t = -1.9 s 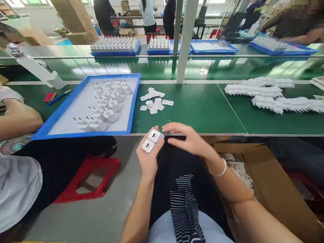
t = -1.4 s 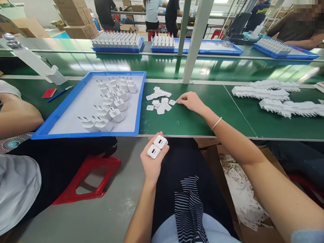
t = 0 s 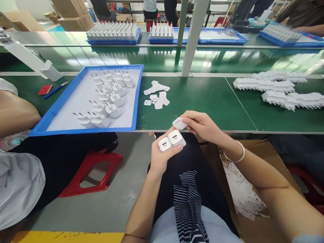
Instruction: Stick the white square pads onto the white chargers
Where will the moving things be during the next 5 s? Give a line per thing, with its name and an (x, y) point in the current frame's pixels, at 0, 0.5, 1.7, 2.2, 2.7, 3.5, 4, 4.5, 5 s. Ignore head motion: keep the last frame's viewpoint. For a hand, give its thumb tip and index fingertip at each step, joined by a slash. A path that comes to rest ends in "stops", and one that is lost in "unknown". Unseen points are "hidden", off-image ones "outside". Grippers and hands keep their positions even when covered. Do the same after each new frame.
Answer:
pair of white chargers: (170, 141) (185, 145) (193, 151) (195, 153) (194, 152) (192, 150) (191, 149) (193, 151) (193, 152)
white square pad: (179, 124) (190, 129) (198, 145) (198, 147) (198, 147) (195, 145) (205, 143) (198, 146) (197, 146)
left hand: (183, 147)/(177, 131) (201, 152)/(194, 134) (200, 152)/(203, 136) (198, 153)/(203, 138) (198, 153)/(202, 138) (199, 150)/(200, 136) (199, 149)/(199, 137) (198, 150)/(201, 137) (198, 152)/(201, 138)
right hand: (181, 118)/(179, 126) (197, 135)/(189, 122) (206, 148)/(198, 137) (204, 148)/(200, 137) (205, 148)/(201, 139) (202, 145)/(204, 139) (213, 147)/(206, 136) (205, 148)/(196, 136) (203, 147)/(199, 134)

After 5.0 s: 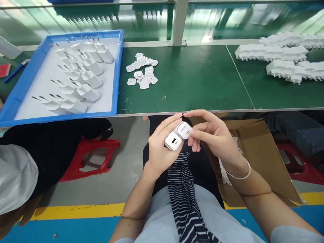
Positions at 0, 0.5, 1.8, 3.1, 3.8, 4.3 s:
white square pad: hidden hidden hidden (195, 121) (177, 138) (177, 139)
left hand: (184, 136)/(186, 122) (184, 136)/(187, 122) (192, 138)/(190, 124) (187, 135)/(183, 120) stops
right hand: (188, 131)/(185, 117) (186, 130)/(189, 121) (187, 133)/(191, 125) (197, 123)/(195, 113) (180, 140)/(176, 131) (178, 141)/(180, 128)

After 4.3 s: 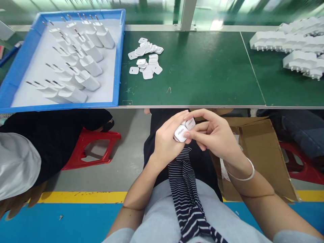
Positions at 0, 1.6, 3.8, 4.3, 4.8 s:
pair of white chargers: hidden hidden (288, 56) (184, 113) (132, 119)
left hand: (191, 130)/(193, 116) (195, 135)/(194, 119) unknown
right hand: (182, 135)/(184, 122) (192, 126)/(185, 119) (287, 32)/(301, 42) (175, 127)/(199, 102) (152, 128)/(145, 112)

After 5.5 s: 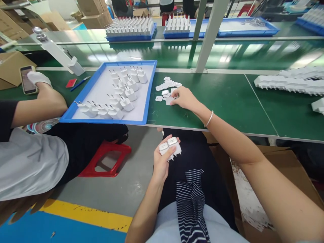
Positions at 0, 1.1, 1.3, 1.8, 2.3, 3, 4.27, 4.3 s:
pair of white chargers: (169, 147) (185, 186) (181, 185) (190, 174) (184, 156) (181, 152) (181, 157) (180, 158)
white square pad: (170, 101) (194, 161) (213, 159) (199, 171) (191, 152) (187, 149) (187, 153) (186, 153)
white square pad: hidden (188, 168) (181, 166) (188, 158) (183, 143) (181, 140) (197, 153) (195, 156)
left hand: (176, 146)/(171, 137) (204, 206)/(197, 179) (198, 197)/(190, 173) (202, 180)/(198, 164) (193, 159)/(192, 146) (190, 156)/(189, 142) (190, 161)/(187, 149) (190, 161)/(188, 149)
right hand: (171, 105)/(171, 101) (198, 168)/(198, 163) (212, 161)/(212, 160) (202, 172)/(196, 163) (192, 152)/(188, 146) (187, 148)/(190, 140) (197, 152)/(196, 146) (196, 155)/(194, 149)

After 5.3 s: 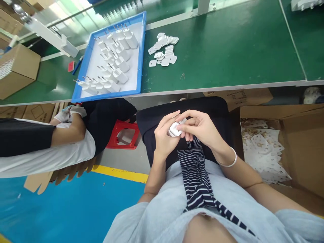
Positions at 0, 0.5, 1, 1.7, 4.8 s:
left hand: (184, 127)/(183, 118) (179, 123)/(178, 114) (181, 122)/(181, 112) (184, 121)/(184, 112) (166, 81)/(167, 76)
right hand: (175, 129)/(177, 123) (169, 124)/(173, 118) (171, 123)/(180, 115) (175, 122)/(182, 115) outside

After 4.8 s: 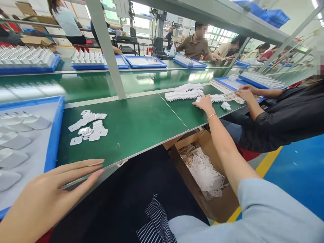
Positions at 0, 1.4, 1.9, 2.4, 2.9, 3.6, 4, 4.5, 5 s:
pair of white chargers: (199, 100) (132, 176) (130, 186) (133, 184) (136, 183) (138, 195) (138, 197) stops
white square pad: hidden (131, 162) (135, 167) (141, 163) (142, 164) (141, 190) (140, 191) (141, 192) (140, 193)
left hand: (102, 176)/(102, 171) (147, 177)/(137, 162) (145, 193)/(139, 169) (148, 187)/(139, 170) (150, 186)/(140, 169) (152, 196)/(144, 178) (151, 197)/(144, 180) stops
right hand: (192, 102)/(199, 97) (152, 174)/(144, 164) (138, 170)/(142, 170) (142, 164)/(138, 161) (146, 166)/(140, 158) (147, 198)/(136, 188) (147, 198)/(135, 188) (147, 200)/(136, 189) (146, 201)/(135, 192)

